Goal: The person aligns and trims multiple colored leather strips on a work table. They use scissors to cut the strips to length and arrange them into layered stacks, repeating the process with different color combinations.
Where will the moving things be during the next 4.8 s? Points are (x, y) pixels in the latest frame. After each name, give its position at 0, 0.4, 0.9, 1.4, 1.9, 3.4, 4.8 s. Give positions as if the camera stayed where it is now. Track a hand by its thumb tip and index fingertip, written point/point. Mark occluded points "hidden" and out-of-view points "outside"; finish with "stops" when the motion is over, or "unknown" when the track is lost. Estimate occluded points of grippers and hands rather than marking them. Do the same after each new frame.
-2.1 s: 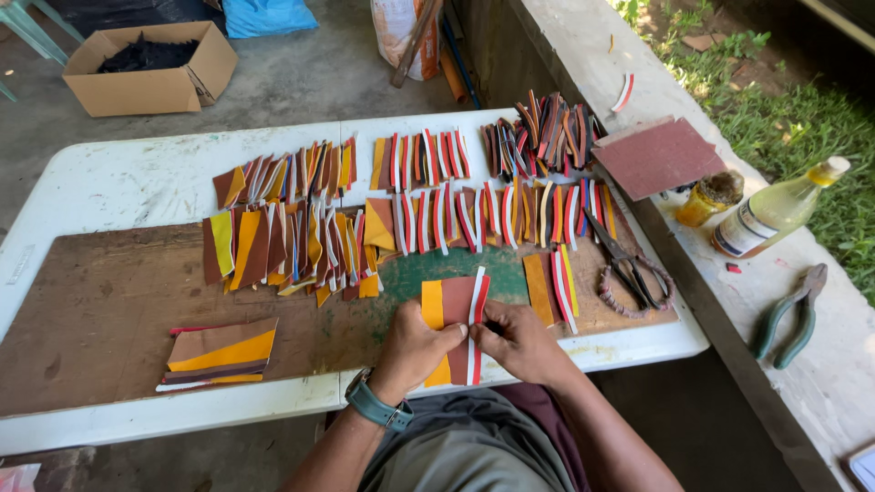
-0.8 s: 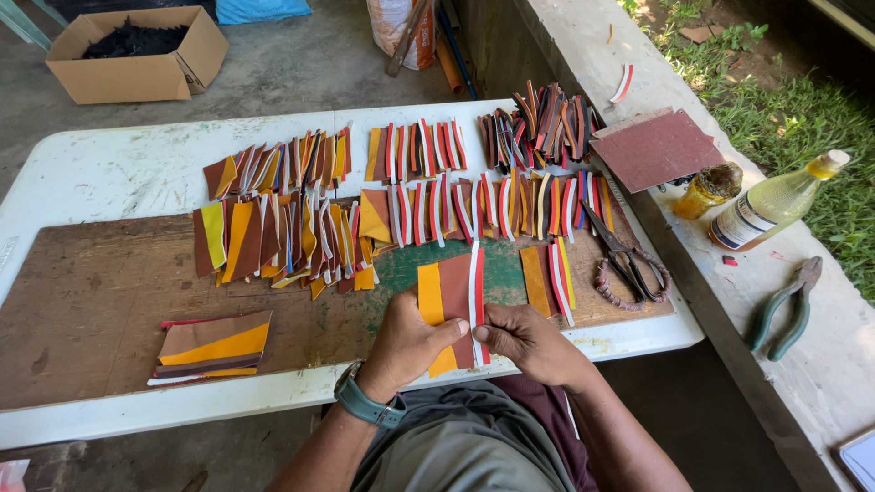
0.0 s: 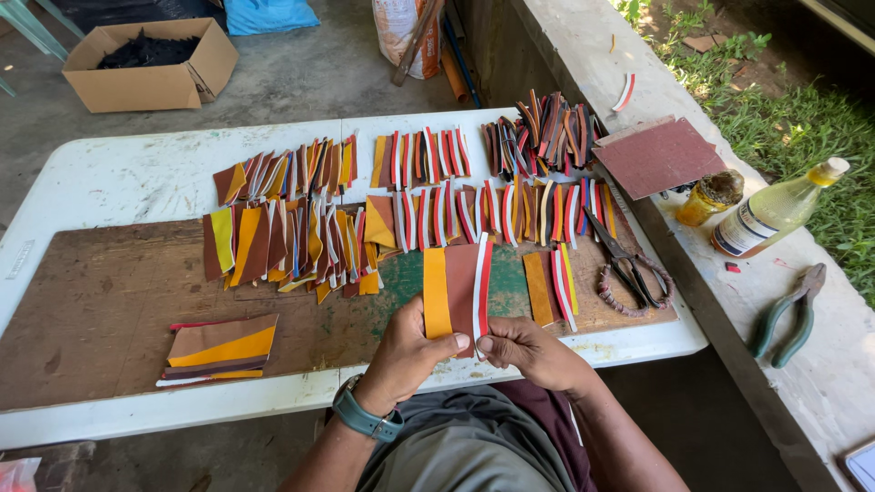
large scissors with wrapped handles: (623, 262) (623, 262) (623, 262) (623, 262) (622, 252) (531, 278) (469, 346)
yellow-brown leather panel with white and bright red edge: (455, 294) (452, 289) (461, 289) (461, 297) (444, 322) (400, 283) (385, 269)
left hand: (465, 338)/(462, 305) (464, 335)/(461, 310) (471, 347)/(464, 286) (476, 341)/(468, 312) (451, 327)/(449, 290) (432, 281)/(430, 263) (431, 273)/(428, 258)
right hand: (482, 342)/(482, 357) (481, 336)/(482, 347) (485, 345)/(471, 340) (485, 342)/(495, 344) (628, 275)/(637, 261) (484, 301)/(501, 314) (450, 347)/(464, 355)

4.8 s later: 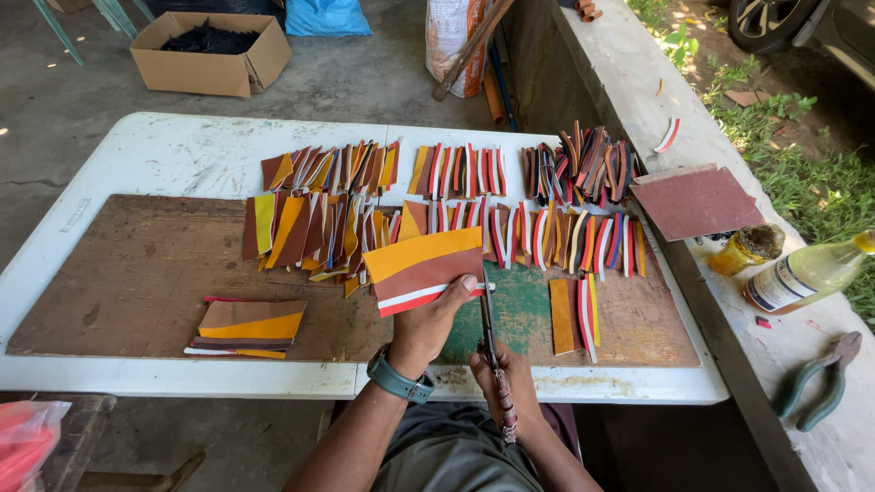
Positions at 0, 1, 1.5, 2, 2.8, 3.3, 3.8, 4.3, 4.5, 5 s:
large scissors with wrapped handles: (495, 358) (523, 316) (644, 325) (688, 320) (675, 308) stops
yellow-brown leather panel with white and bright red edge: (425, 271) (434, 287) (277, 299) (258, 323) stops
yellow-brown leather panel with pointed corner: (567, 314) (567, 314) (567, 314) (567, 314) (567, 314) (567, 314) (586, 295) (591, 282) (552, 345) (494, 354)
white and dark red leather strip: (585, 320) (585, 320) (585, 320) (585, 320) (585, 320) (585, 320) (596, 311) (595, 268) (562, 333) (512, 358)
left hand: (468, 281)/(466, 266) (475, 300)/(474, 291) (259, 296)/(228, 269) (245, 324)/(219, 301) (487, 338)/(481, 310) (587, 332)/(596, 322) (577, 331)/(593, 313) (585, 280)/(590, 280) (543, 315)/(556, 303) (504, 332)/(502, 302)
right hand: (472, 357)/(484, 368) (495, 319)/(490, 336) (617, 329)/(636, 326) (672, 341)/(684, 335) (618, 329)/(616, 315) (610, 334)/(610, 324) (611, 332)/(609, 321) (607, 334)/(611, 322) (621, 328)/(622, 311) (520, 335)/(510, 321)

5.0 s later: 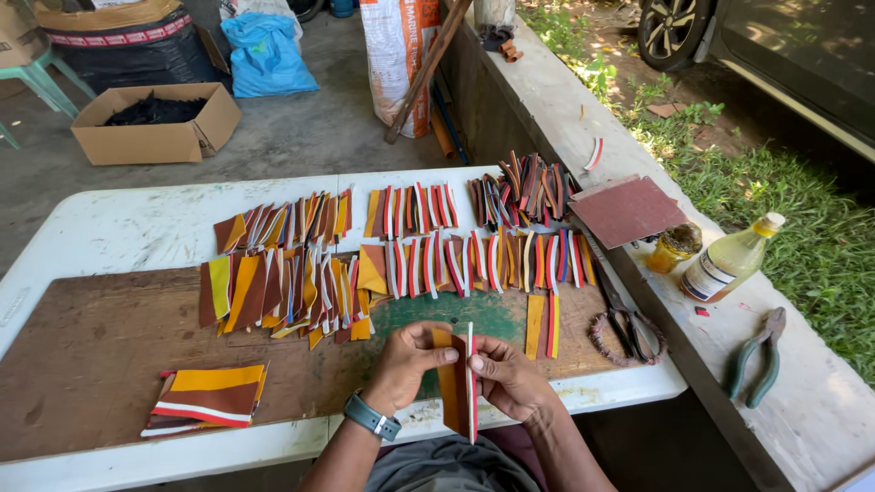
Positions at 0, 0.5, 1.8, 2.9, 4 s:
yellow-brown leather panel with pointed corner: (453, 380) (394, 341) (417, 363) (418, 365) (424, 389)
white and dark red leather strip: (472, 381) (557, 380) (448, 363) (447, 363) (457, 387)
left hand: (458, 356)/(454, 327) (412, 318)/(402, 307) (425, 361)/(422, 328) (426, 363)/(423, 330) (436, 355)/(431, 339)
right hand: (474, 357)/(464, 345) (536, 384)/(538, 383) (448, 346)/(448, 335) (448, 346)/(449, 335) (460, 353)/(458, 351)

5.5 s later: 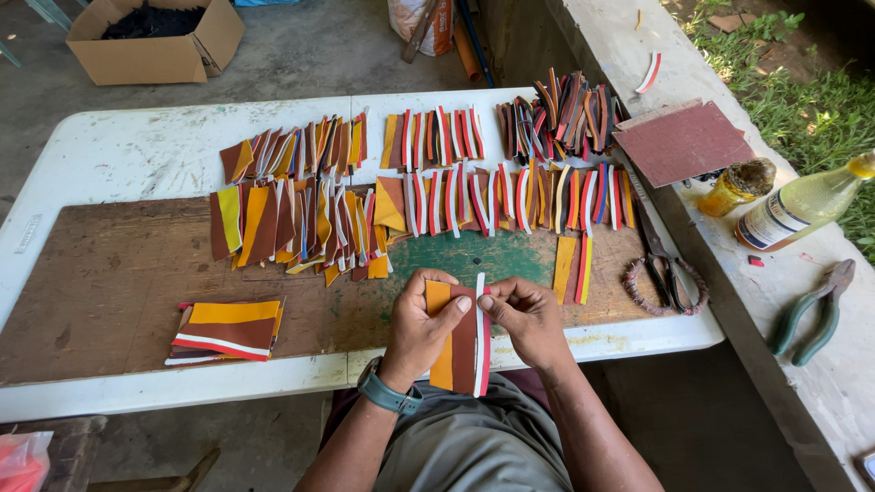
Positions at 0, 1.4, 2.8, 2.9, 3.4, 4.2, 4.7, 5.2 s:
yellow-brown leather panel with pointed corner: (451, 336) (450, 323) (452, 309) (451, 305) (453, 305) (456, 303) (448, 295) (449, 286)
white and dark red leather strip: (481, 335) (484, 328) (482, 310) (481, 308) (485, 308) (487, 306) (476, 294) (475, 287)
left hand: (465, 298)/(454, 284) (466, 309)/(460, 282) (464, 313)/(464, 284) (466, 312)/(462, 282) (470, 315)/(463, 285) (471, 331)/(470, 287) (467, 320)/(458, 287) (473, 338)/(457, 274)
right hand: (487, 301)/(487, 300) (490, 311)/(484, 318) (490, 316)/(489, 333) (489, 315)/(488, 330) (482, 316)/(491, 330) (486, 337)/(490, 350) stops

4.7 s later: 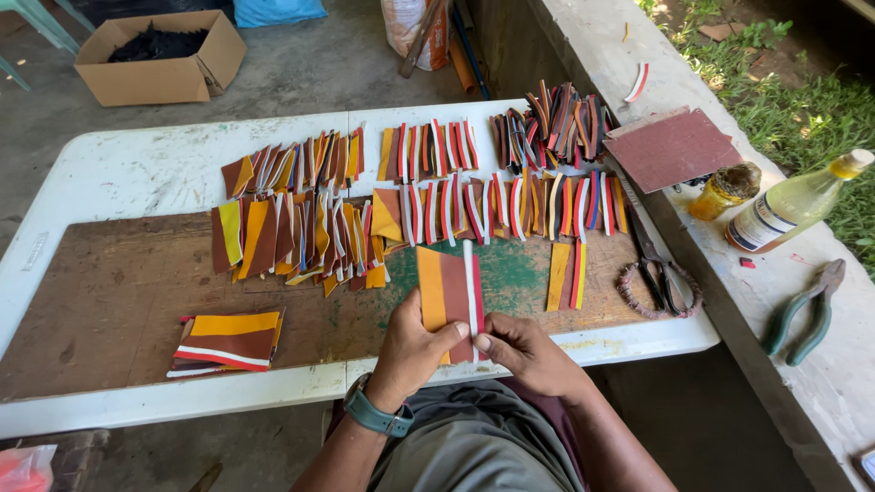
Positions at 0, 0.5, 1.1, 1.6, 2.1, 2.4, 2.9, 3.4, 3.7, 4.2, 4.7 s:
yellow-brown leather panel with pointed corner: (446, 301) (446, 291) (444, 289) (421, 284) (422, 283) (453, 295) (508, 290) (472, 310) (475, 310) (455, 278) (458, 313)
white and dark red leather strip: (473, 299) (472, 292) (470, 289) (452, 281) (449, 280) (473, 301) hidden hidden hidden (482, 281) (486, 310)
left hand: (464, 325)/(455, 293) (470, 343)/(454, 280) (470, 341)/(456, 285) (447, 322)/(441, 298) (435, 306)/(419, 268) (442, 316)/(444, 280) (496, 352)/(479, 348) (471, 339)/(480, 338) (471, 339)/(469, 324) (463, 316)/(458, 294) (468, 313)/(468, 297)
right hand: (479, 337)/(485, 351) (481, 338)/(491, 353) (481, 337)/(496, 347) (540, 308)/(519, 323) (457, 424)/(447, 364) (536, 363)/(498, 317) (548, 277)/(479, 258) (546, 304)/(487, 255) (521, 306)/(493, 254) (485, 316)/(485, 311) (487, 314)/(488, 318)

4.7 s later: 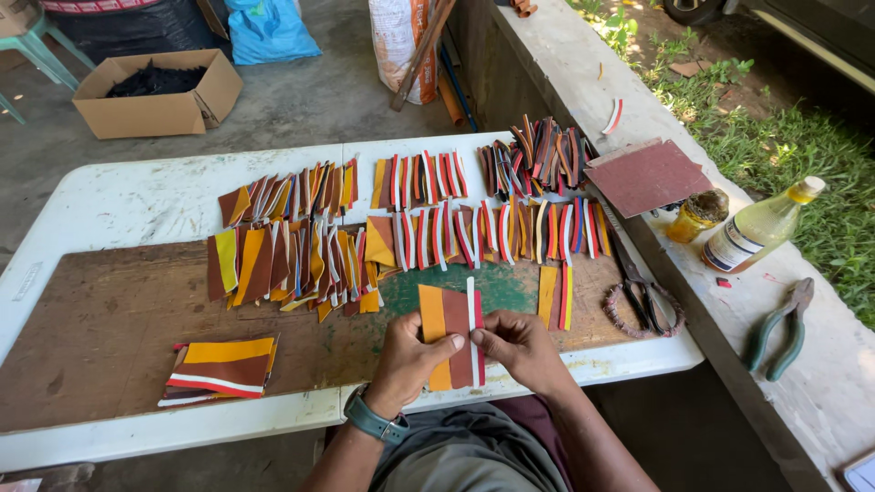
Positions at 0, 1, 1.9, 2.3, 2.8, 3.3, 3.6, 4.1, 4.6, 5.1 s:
large scissors with wrapped handles: (636, 282) (636, 282) (634, 286) (676, 301) (503, 383) (499, 378) (499, 380) (535, 346) (517, 311) (536, 303)
yellow-brown leather panel with pointed corner: (448, 336) (472, 364) (433, 366) (428, 357) (437, 347) (445, 357) (445, 359) (453, 356) (470, 357) (458, 361)
white and dark red leather strip: (476, 332) (499, 363) (453, 330) (453, 322) (468, 310) (472, 321) (471, 324) (480, 351) (489, 375) (483, 365)
left hand: (459, 335)/(458, 320) (463, 330)/(483, 331) (454, 331)/(450, 334) (451, 323)/(456, 315) (462, 312)/(455, 253) (469, 323)/(462, 264) (468, 325)/(460, 264) (462, 317)/(462, 295) (463, 358)/(466, 349) (452, 356)/(450, 354)
right hand: (477, 336)/(478, 340) (495, 326)/(494, 329) (631, 310)/(656, 305) (648, 332)/(645, 314) (484, 393)/(492, 400) (479, 385)/(490, 401) (481, 390)/(496, 408) (496, 364)/(504, 356) (490, 348)/(493, 309) (489, 333)/(499, 303)

